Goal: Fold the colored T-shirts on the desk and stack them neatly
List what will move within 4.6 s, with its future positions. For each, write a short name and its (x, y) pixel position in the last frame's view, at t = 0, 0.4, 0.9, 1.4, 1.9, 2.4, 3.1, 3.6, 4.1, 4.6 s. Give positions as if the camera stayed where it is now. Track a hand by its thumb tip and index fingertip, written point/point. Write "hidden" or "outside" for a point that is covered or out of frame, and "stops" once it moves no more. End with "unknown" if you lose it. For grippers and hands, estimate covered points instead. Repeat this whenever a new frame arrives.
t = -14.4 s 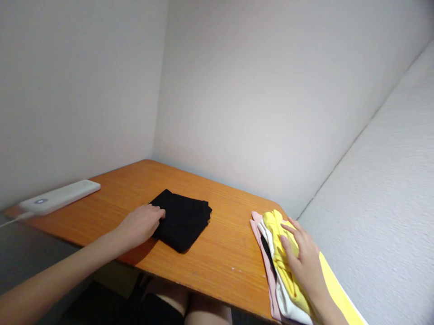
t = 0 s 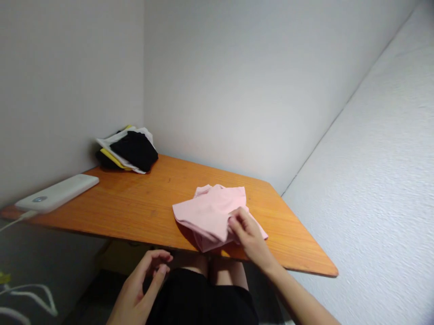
pink T-shirt: (216, 215) (236, 228) (246, 242) (248, 260) (291, 252) (256, 209) (207, 220) (209, 215) stops
left hand: (170, 265)/(170, 259) (190, 248)/(187, 269) (203, 268)/(198, 280) (217, 254)/(214, 255) (143, 146)/(152, 141) unknown
right hand: (230, 220)/(232, 224) (327, 232)/(340, 227) (192, 247)/(197, 242) (275, 254)/(281, 261) unknown

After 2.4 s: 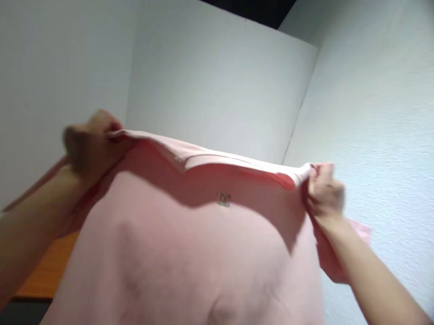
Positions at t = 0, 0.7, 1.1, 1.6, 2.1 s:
pink T-shirt: (203, 239) (183, 260) (181, 253) stops

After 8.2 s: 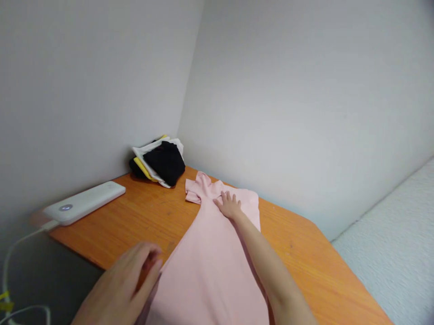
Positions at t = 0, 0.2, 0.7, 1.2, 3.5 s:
pink T-shirt: (214, 253) (213, 252) (215, 243) (223, 242) (262, 322)
left hand: (169, 242)/(168, 244) (191, 189)/(190, 192) unknown
right hand: (215, 200)/(224, 191) (215, 199)/(227, 192) (216, 199)/(227, 192) (237, 190)/(236, 189) (404, 316)/(324, 282)

